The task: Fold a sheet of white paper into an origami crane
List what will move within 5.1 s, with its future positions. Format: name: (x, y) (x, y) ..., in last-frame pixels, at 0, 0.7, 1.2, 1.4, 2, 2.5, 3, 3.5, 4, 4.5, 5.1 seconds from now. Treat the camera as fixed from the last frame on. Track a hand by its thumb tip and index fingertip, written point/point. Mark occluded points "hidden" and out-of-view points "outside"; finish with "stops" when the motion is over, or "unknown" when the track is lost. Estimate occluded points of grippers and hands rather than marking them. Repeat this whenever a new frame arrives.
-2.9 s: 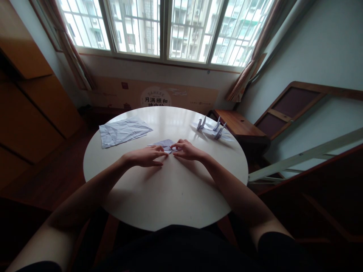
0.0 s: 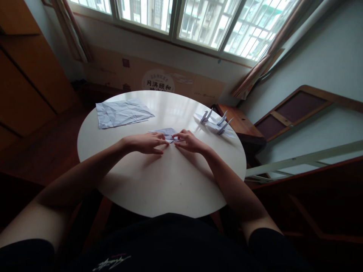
left hand: (162, 154)/(169, 146) (161, 154)/(170, 145) (161, 154)/(170, 145) (161, 153)/(169, 145) (162, 153)/(169, 144) (160, 149)/(164, 139) (157, 143)/(159, 134) (160, 144)/(161, 135) (158, 141)/(159, 135) (157, 131)/(159, 124) (166, 146)/(169, 135)
right hand: (175, 144)/(172, 139) (175, 144)/(172, 139) (174, 144)/(171, 139) (174, 144)/(171, 138) (175, 145)/(171, 138) (175, 144)/(171, 138) (174, 144)/(170, 137) (174, 144)/(170, 137) (175, 143)/(171, 137) (181, 136)/(179, 131) (178, 138)/(174, 135)

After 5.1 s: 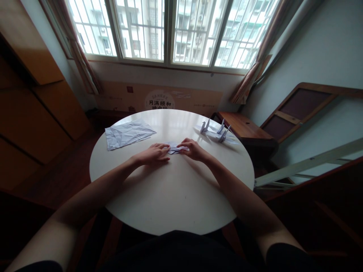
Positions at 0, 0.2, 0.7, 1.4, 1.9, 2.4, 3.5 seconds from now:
left hand: (169, 160)/(171, 149) (170, 159)/(173, 148) (171, 158)/(173, 153) (166, 156)/(172, 156) (168, 160)/(175, 156) (166, 160)/(174, 155) (166, 161)/(171, 157)
right hand: (180, 151)/(176, 148) (178, 154)/(174, 152) (177, 153)/(172, 152) (173, 158)/(168, 151) (174, 159)/(169, 153) (175, 159)/(172, 149) (175, 160)/(172, 149)

